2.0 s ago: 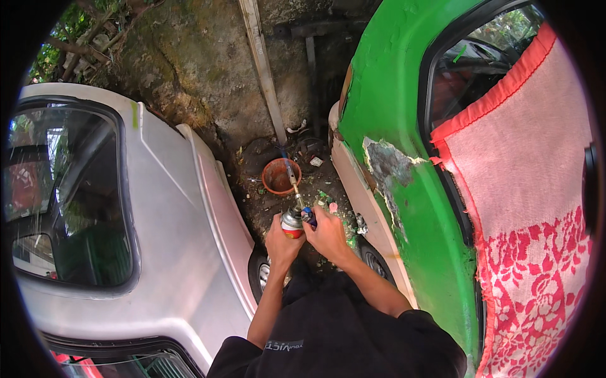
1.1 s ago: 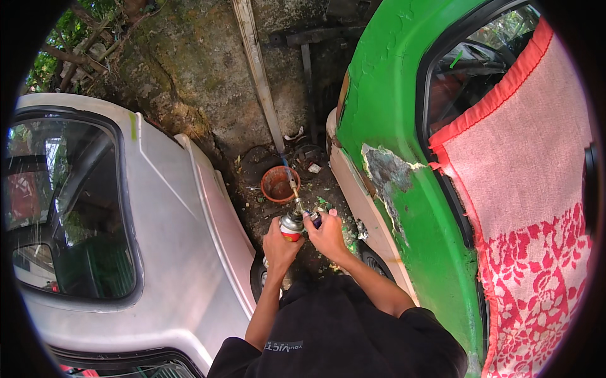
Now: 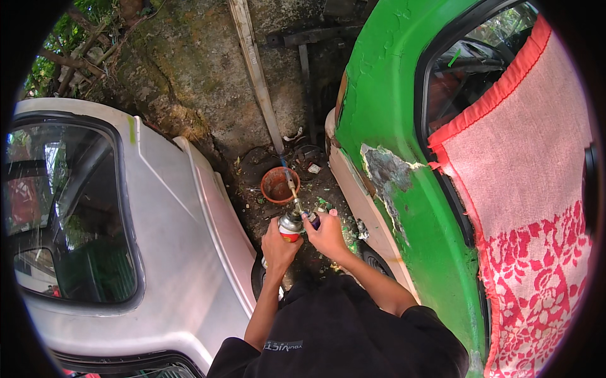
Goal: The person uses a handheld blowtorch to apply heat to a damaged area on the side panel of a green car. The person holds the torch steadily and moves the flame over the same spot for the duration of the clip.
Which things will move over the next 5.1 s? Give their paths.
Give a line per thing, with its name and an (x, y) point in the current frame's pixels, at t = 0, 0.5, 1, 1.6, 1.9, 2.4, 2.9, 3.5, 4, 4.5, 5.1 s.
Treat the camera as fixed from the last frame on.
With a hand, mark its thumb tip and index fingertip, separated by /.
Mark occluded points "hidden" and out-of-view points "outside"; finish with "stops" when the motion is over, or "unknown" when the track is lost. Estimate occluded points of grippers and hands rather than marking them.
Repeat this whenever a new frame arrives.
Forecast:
gas canister blowtorch: (292, 224) (293, 223) (293, 224) (293, 223) (293, 224) (295, 225) (295, 225) (310, 225) (310, 223) (298, 229) (299, 230)
small blue lighter: (315, 221) (313, 224) (311, 226) (322, 218) (315, 224) (315, 224) (318, 225) (376, 237) (336, 229) (316, 232) (315, 236)
left hand: (299, 237)/(281, 220) (302, 237)/(283, 219) (301, 238)/(283, 221) (301, 238)/(283, 219) (300, 239)/(283, 219) (302, 239)/(284, 219) (304, 239)/(287, 219) (322, 239)/(312, 217) (318, 236)/(300, 215) (308, 240)/(287, 221) (307, 241)/(286, 220)
right hand: (304, 217)/(312, 227) (308, 229)/(315, 220) (308, 231)/(314, 220) (308, 214)/(312, 227) (307, 224)/(315, 219) (308, 226)/(315, 221) (309, 220)/(317, 223) (364, 232)/(364, 237) (324, 224)/(334, 222) (312, 232)/(322, 227) (313, 234)/(322, 229)

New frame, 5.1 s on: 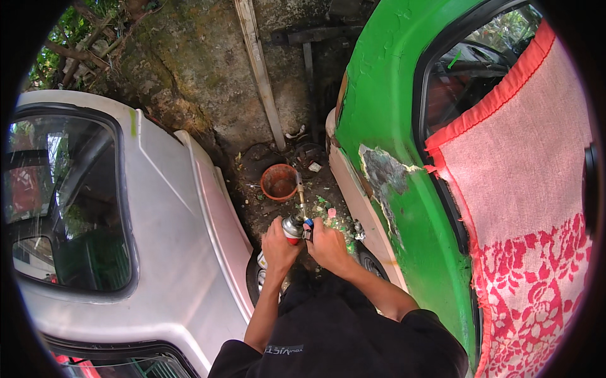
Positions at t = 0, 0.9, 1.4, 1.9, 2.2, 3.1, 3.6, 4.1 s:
gas canister blowtorch: (294, 228) (300, 227) (323, 213) (322, 199) (321, 195) stops
small blue lighter: (309, 234) (348, 227) (380, 240) (374, 233) (369, 229) (373, 219) stops
left hand: (301, 239)/(281, 218) (310, 238)/(295, 217) (334, 224)/(328, 209) (331, 211)/(328, 197) stops
right hand: (307, 233)/(316, 228) (335, 221)/(342, 226) (371, 236)/(375, 242) (367, 233)/(371, 235) (364, 231)/(366, 232) (370, 221)/(370, 222) (370, 223)/(367, 226) (370, 224)/(366, 227)

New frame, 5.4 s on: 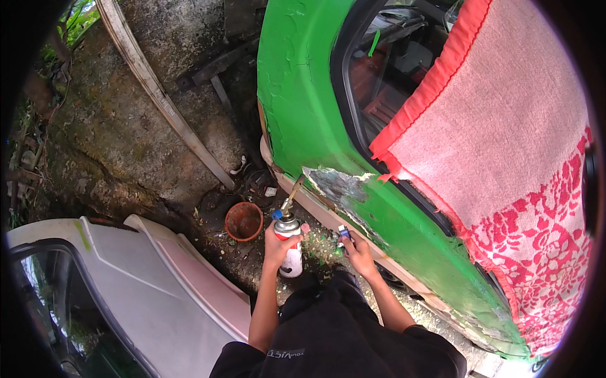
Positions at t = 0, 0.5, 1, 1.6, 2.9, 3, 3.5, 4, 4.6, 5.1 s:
small blue lighter: (345, 233) (344, 232) (342, 232) (344, 232) (338, 218) (337, 218) (336, 216) (338, 217) stops
right hand: (344, 238)/(341, 242) (344, 237)/(342, 241) (343, 237)/(340, 241) (344, 238)/(341, 242) (337, 223)/(335, 227) (336, 224)/(334, 228) (334, 220)/(331, 225) (338, 221)/(334, 226) (337, 223)/(334, 228) (337, 226)/(334, 231)

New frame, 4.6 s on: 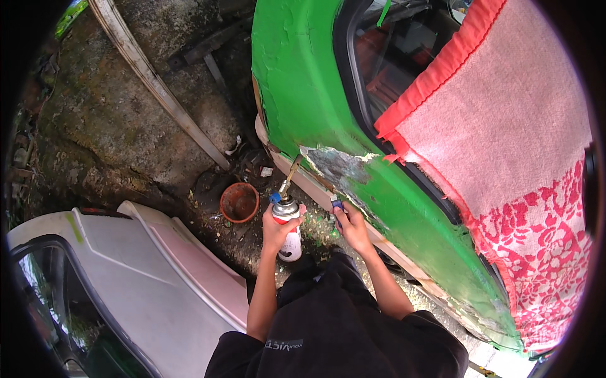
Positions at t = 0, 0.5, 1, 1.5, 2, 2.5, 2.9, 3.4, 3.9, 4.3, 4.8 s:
gas canister blowtorch: (286, 209) (285, 208) (290, 214) (291, 216) (290, 212) (288, 211) (292, 213) (295, 213) (295, 215) (292, 213) (297, 216)
small blue lighter: (337, 204) (337, 206) (339, 212) (346, 214) (351, 217) (352, 217) (352, 219) (356, 224) stops
left hand: (300, 219)/(292, 206) (301, 217)/(292, 204) (306, 226)/(297, 209) (308, 228)/(297, 212) (307, 226)/(298, 210) (304, 224)/(296, 209) (309, 225)/(297, 210) (312, 222)/(302, 210) (311, 227)/(300, 212) (306, 226)/(299, 212) (312, 231)/(303, 214)
right hand: (336, 208)/(333, 214) (336, 211)/(333, 216) (338, 215)/(334, 220) (344, 218)/(340, 223) (350, 221)/(345, 226) (351, 220)/(346, 225) (352, 223)/(348, 227) (358, 230)/(353, 235) stops

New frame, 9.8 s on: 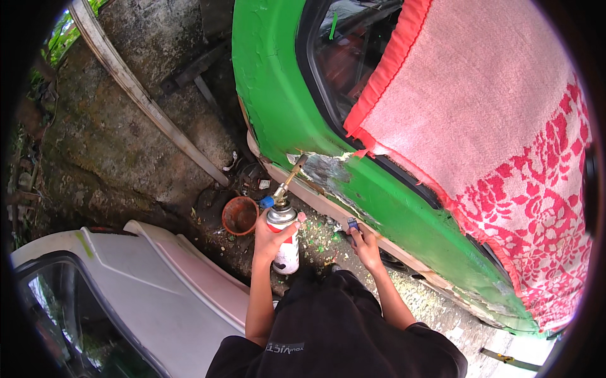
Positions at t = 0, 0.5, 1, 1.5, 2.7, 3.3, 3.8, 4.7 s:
gas canister blowtorch: (281, 217) (296, 223) (296, 223) (299, 226) (299, 227) (299, 228) (297, 226) (304, 224)
small blue lighter: (353, 225) (355, 225) (355, 226) (357, 227) (363, 224) (366, 223) (371, 231) (376, 229)
left hand: (298, 225)/(290, 214) (314, 234)/(304, 220) (314, 234)/(303, 220) (317, 237)/(305, 222) (317, 237)/(308, 220) (318, 238)/(308, 223) (314, 237)/(304, 222) (325, 233)/(312, 218)
right hand: (353, 229)/(349, 235) (354, 228)/(350, 234) (354, 229)/(350, 235) (356, 230)/(352, 236) (362, 229)/(357, 235) (365, 227)/(360, 232) (369, 234)/(362, 239) (377, 235)/(370, 239)

